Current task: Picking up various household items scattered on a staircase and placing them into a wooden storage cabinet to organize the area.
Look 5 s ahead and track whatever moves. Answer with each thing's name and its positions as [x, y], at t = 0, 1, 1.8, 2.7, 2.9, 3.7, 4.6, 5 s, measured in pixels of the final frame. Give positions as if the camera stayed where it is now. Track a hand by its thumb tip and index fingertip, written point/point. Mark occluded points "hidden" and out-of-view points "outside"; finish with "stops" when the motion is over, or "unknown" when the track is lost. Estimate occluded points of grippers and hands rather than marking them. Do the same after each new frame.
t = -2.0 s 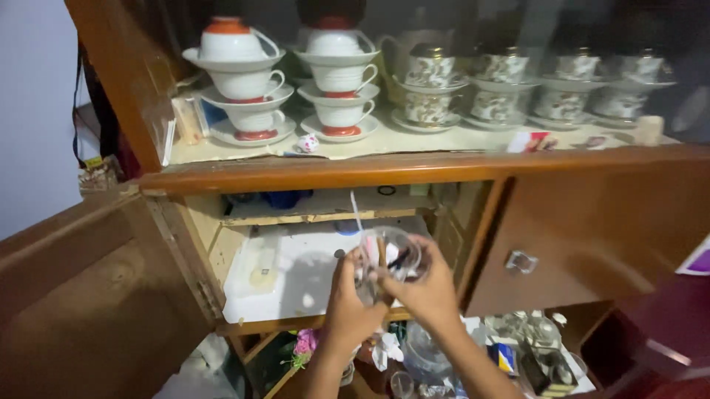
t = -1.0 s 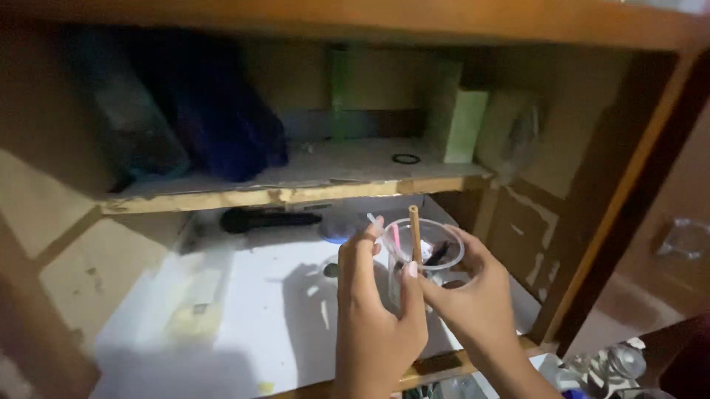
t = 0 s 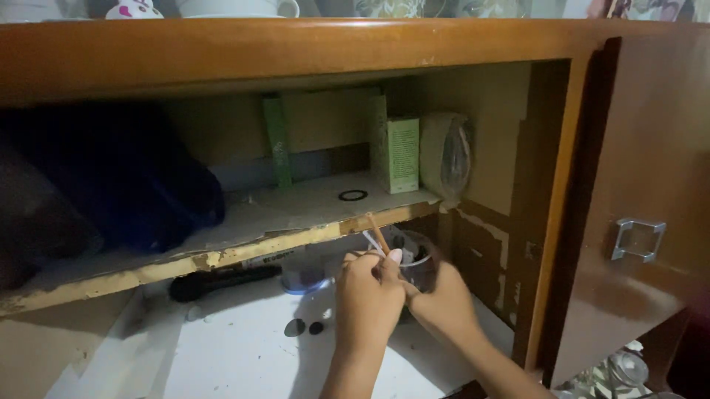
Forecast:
clear plastic cup of tools: [404, 264] [293, 220] [464, 304] [458, 301] [357, 312] outside outside outside
left hand: [397, 256]/[388, 269] [265, 180]/[271, 179] [440, 285]/[441, 287] [461, 329]/[418, 286] [378, 348]/[333, 306] outside outside unknown
right hand: [398, 282]/[415, 241] [297, 229]/[313, 191] [451, 322]/[473, 287] [480, 383]/[488, 341] [455, 384]/[462, 344] outside/[202, 356] outside unknown

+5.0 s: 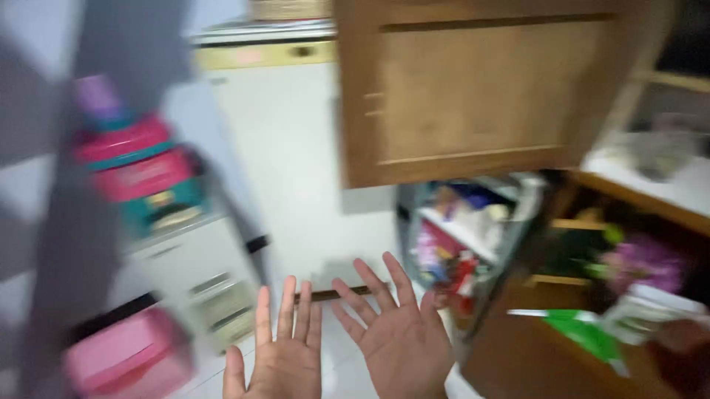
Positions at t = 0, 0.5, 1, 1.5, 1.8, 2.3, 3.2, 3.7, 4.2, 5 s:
right hand: [434, 291]/[382, 258] outside unknown

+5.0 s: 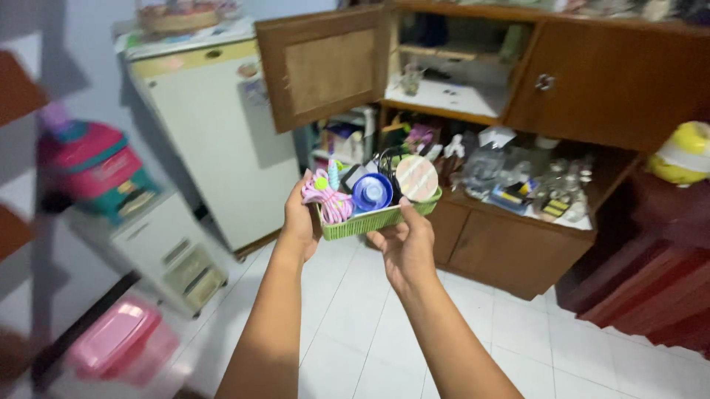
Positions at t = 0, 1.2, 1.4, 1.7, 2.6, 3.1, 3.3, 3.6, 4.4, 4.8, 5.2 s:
green basket of cords and small items: [372, 199] [458, 91] [464, 89] [473, 94] [483, 90] [484, 93] [483, 90] [482, 87] stops
left hand: [306, 174]/[333, 174] [428, 90]/[439, 91] [439, 89]/[446, 93] [457, 100]/[456, 102] [475, 93]/[471, 95] [475, 94]/[465, 90] [476, 91]/[468, 97] [476, 89]/[469, 94] [481, 95]/[473, 79] [476, 93]/[472, 79] [477, 92]/[480, 77]
right hand: [405, 202]/[392, 198] [476, 88]/[471, 92] [482, 89]/[475, 94] [492, 90]/[481, 91] [506, 83]/[495, 85] [488, 103]/[495, 97] [487, 107]/[502, 97] [481, 102]/[489, 100] [476, 102]/[482, 99] [478, 107]/[483, 107] [472, 107]/[478, 108]

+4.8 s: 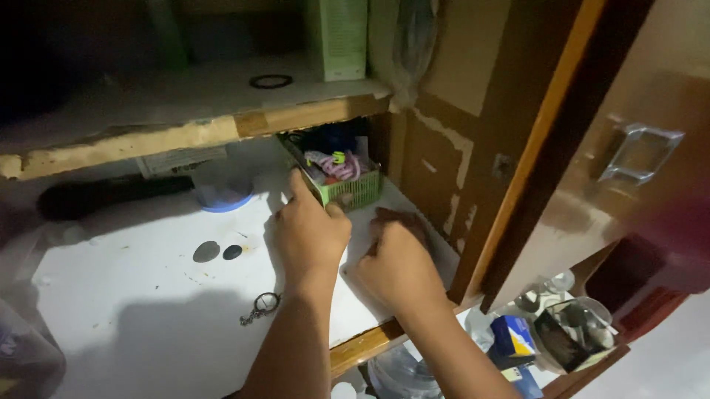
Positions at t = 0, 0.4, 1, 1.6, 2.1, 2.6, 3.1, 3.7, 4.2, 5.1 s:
green basket of cords and small items: [336, 170] [344, 173] [331, 160] [345, 173] [358, 184] stops
yellow-green packet: hidden hidden hidden hidden [325, 183] [318, 187] [293, 191] [305, 158] [352, 151] hidden
left hand: [331, 208]/[295, 174] [334, 206]/[321, 166] [314, 189]/[305, 173] [325, 195]/[322, 181] [338, 209]/[317, 170] [332, 214]/[290, 179] [304, 202]/[269, 188] [312, 166]/[306, 174] [338, 167]/[317, 169] unknown
right hand: [368, 255]/[372, 239] [351, 260]/[362, 249] [351, 246]/[357, 233] [373, 279]/[384, 260] [387, 304]/[390, 264] [389, 303]/[393, 259] [391, 303]/[394, 261] [388, 312]/[392, 262] [383, 312]/[392, 262] unknown

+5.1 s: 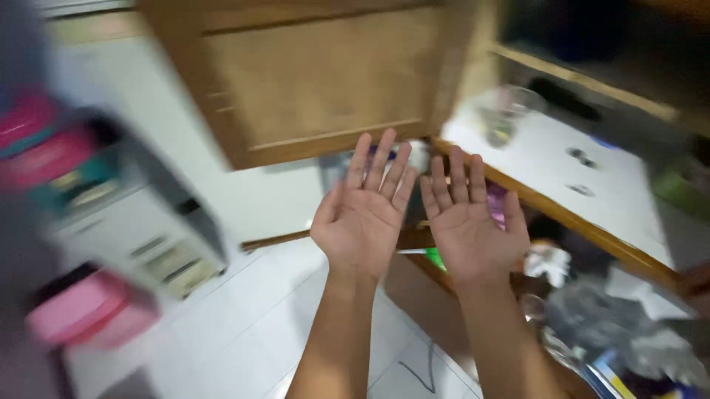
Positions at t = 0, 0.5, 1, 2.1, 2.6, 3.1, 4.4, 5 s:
right hand: [515, 186]/[475, 153] outside unknown

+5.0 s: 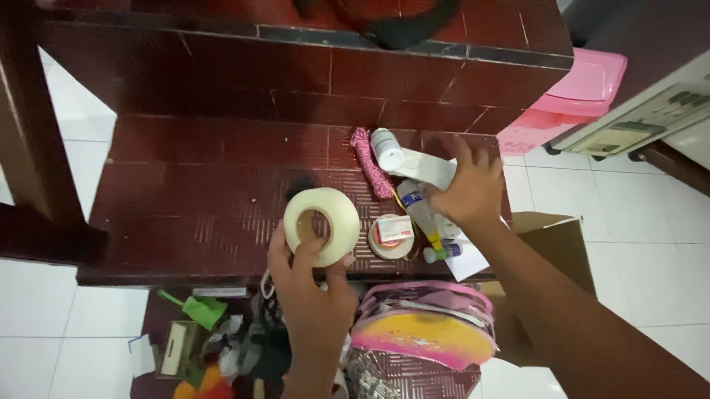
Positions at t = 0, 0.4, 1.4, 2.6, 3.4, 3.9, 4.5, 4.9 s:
right hand: [426, 188]/[456, 139] [378, 154]/[397, 167] unknown

